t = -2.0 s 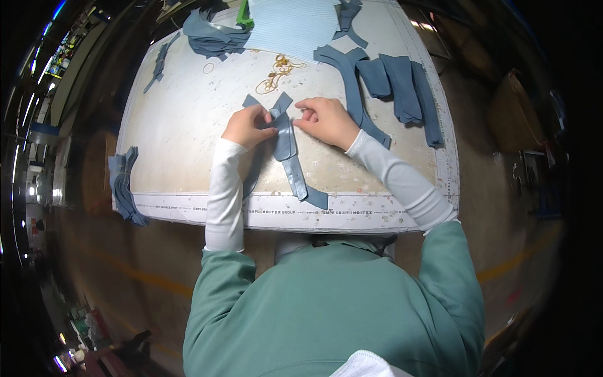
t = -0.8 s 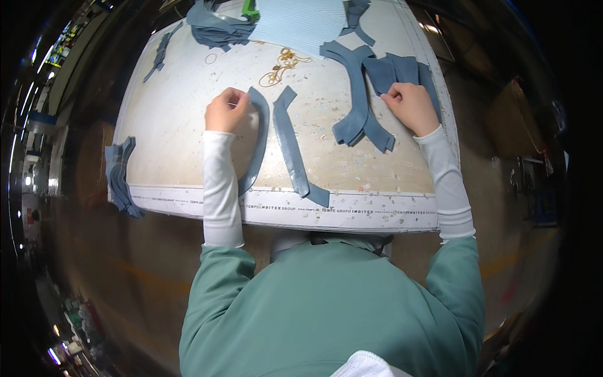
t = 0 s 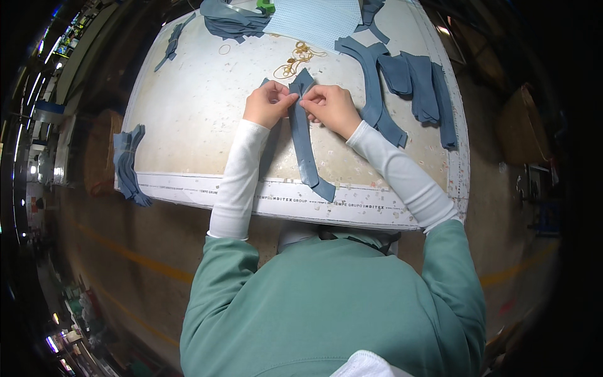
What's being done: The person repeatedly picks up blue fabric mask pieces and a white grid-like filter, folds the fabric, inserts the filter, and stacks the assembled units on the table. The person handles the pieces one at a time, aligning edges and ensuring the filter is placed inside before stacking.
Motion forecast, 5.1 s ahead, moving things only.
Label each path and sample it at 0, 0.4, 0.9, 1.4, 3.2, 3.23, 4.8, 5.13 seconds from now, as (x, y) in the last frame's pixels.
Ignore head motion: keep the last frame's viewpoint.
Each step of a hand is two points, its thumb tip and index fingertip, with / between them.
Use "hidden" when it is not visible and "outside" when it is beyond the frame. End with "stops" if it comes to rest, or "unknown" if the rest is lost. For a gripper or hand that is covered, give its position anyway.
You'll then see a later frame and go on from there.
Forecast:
long straight blue fabric strip: (301, 135) (303, 134) (405, 40) (452, 106) (445, 106) stops
curved blue fabric strip: (305, 166) (305, 166) (305, 166) (305, 166) (278, 127) (278, 128) hidden hidden
curved blue fabric strip: (271, 141) (271, 141) (271, 141) (271, 141) (272, 121) (271, 121) hidden hidden
left hand: (295, 96)/(288, 95) (292, 96)/(291, 93) (291, 98)/(292, 96) (292, 97)/(289, 98) (275, 150)/(265, 138) (273, 151)/(262, 140) (355, 86)/(354, 80) (361, 80)/(359, 81)
right hand: (301, 105)/(305, 105) (303, 99)/(307, 101) (384, 39)/(386, 35) (450, 73)/(447, 67) (300, 79)/(292, 69) (298, 81)/(291, 71) (370, 83)/(374, 79) (368, 87)/(373, 95)

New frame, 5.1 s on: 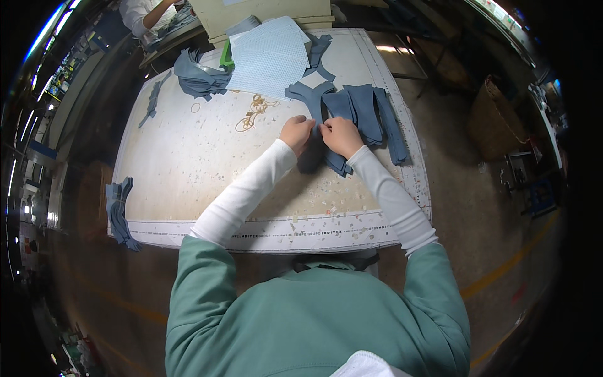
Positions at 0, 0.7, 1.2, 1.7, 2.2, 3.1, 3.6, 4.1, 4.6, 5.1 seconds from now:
thick stack of curved blue fabric strips: (318, 123) (301, 127) (233, 155) (256, 141) (261, 138) (244, 145) (266, 139) stops
white and blue grid sticker sheet: (260, 75) (260, 75) (260, 75) (260, 75) (260, 75) (270, 104) (315, 215) stops
left hand: (313, 120)/(313, 121) (302, 117)/(296, 126) (232, 152)/(230, 155) (250, 144)/(250, 136) (246, 133)/(246, 120) (255, 72)/(256, 72) (278, 153)/(279, 141) (252, 146)/(247, 133) (252, 147)/(249, 133) (260, 149)/(256, 139)
right hand: (319, 126)/(325, 132) (321, 127)/(321, 117) (319, 130)/(315, 113) (295, 124)/(288, 105) (279, 148)/(273, 131) (373, 120)/(366, 112) (304, 135)/(309, 127) (283, 135)/(284, 122) (281, 142)/(277, 128) (291, 152)/(288, 139)

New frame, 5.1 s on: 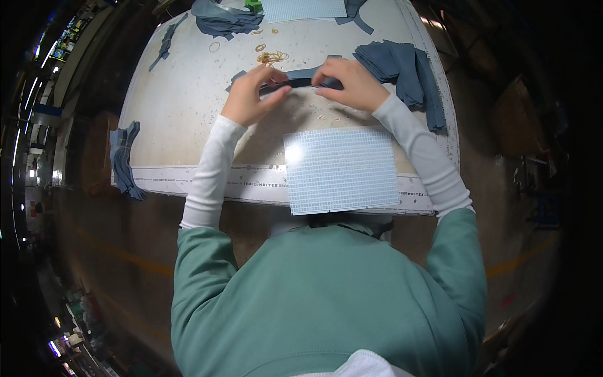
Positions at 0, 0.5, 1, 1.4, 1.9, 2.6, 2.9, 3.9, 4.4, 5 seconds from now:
white and blue grid sticker sheet: (341, 171) (348, 145) (345, 154) (345, 156) (346, 157) (348, 159) (348, 163) stops
left hand: (288, 91)/(283, 80) (335, 112)/(335, 104) (330, 113)/(333, 115) (328, 116)/(333, 117) (330, 116)/(334, 119) (331, 119)/(333, 123) (327, 123)/(324, 129) (322, 99)/(327, 94) (317, 86)/(320, 72) (317, 83)/(319, 71)
right hand: (321, 98)/(319, 84) (355, 108)/(357, 107) (353, 112)/(352, 104) (355, 113)/(353, 104) (351, 115)/(342, 94) (349, 118)/(338, 89) (346, 119)/(332, 89) (352, 97)/(351, 83) (341, 92)/(344, 89) (349, 81)/(351, 76)

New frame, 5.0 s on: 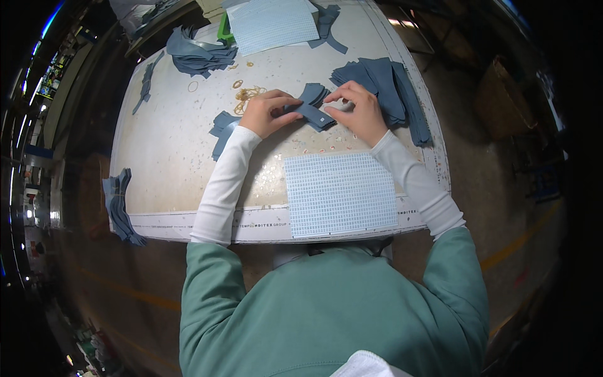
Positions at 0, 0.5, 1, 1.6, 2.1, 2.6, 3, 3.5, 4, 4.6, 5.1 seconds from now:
left hand: (298, 115)/(298, 101) (292, 105)/(296, 90) (294, 105)/(296, 97) (299, 109)/(298, 101) (302, 111)/(298, 104) (302, 115)/(297, 101) (301, 118)/(297, 102) (287, 100)/(287, 86) (300, 118)/(295, 103) (300, 117)/(296, 104) (290, 104)/(291, 83)
right hand: (329, 108)/(330, 102) (319, 87)/(321, 85) (318, 77)/(307, 71) (316, 81)/(289, 71) (319, 105)/(320, 85) (322, 118)/(325, 96) (334, 109)/(328, 86) (321, 117)/(323, 87) (331, 100)/(319, 77) (321, 86)/(300, 71) (334, 88)/(320, 61)

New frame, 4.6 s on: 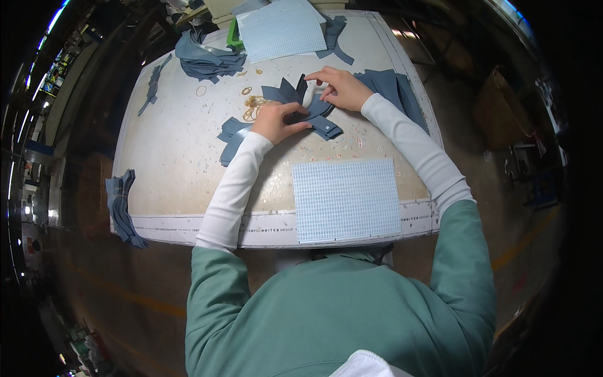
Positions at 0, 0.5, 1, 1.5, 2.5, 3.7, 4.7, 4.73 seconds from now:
thin stack of curved blue fabric strips: hidden hidden hidden hidden hidden (271, 111) (221, 190) (222, 190)
left hand: (307, 126)/(304, 112) (298, 112)/(299, 91) (296, 114)/(302, 108) (300, 118)/(304, 113) (308, 124)/(304, 112) (266, 127)/(261, 109) (240, 183)/(234, 170) (241, 180)/(235, 166)
right hand: (328, 95)/(308, 81) (340, 98)/(329, 71) (332, 126)/(323, 95) (326, 93)/(326, 69) (327, 89)/(325, 75) (287, 99)/(289, 81) (329, 155)/(325, 147) (330, 158)/(328, 150)

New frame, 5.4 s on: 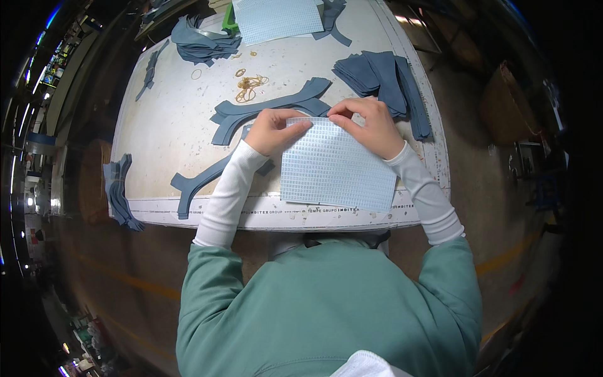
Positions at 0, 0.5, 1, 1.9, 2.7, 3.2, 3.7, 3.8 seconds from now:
left hand: (309, 124)/(312, 125) (299, 125)/(306, 126) (298, 126)/(305, 127) (299, 128)/(307, 130) (292, 114)/(293, 113) (301, 110)/(303, 95) stops
right hand: (335, 120)/(334, 117) (326, 124)/(325, 117) (324, 124)/(319, 111) (317, 126)/(301, 99) (324, 100)/(324, 93) (317, 109)/(321, 107) (328, 82)/(329, 79) (327, 80)/(328, 78)

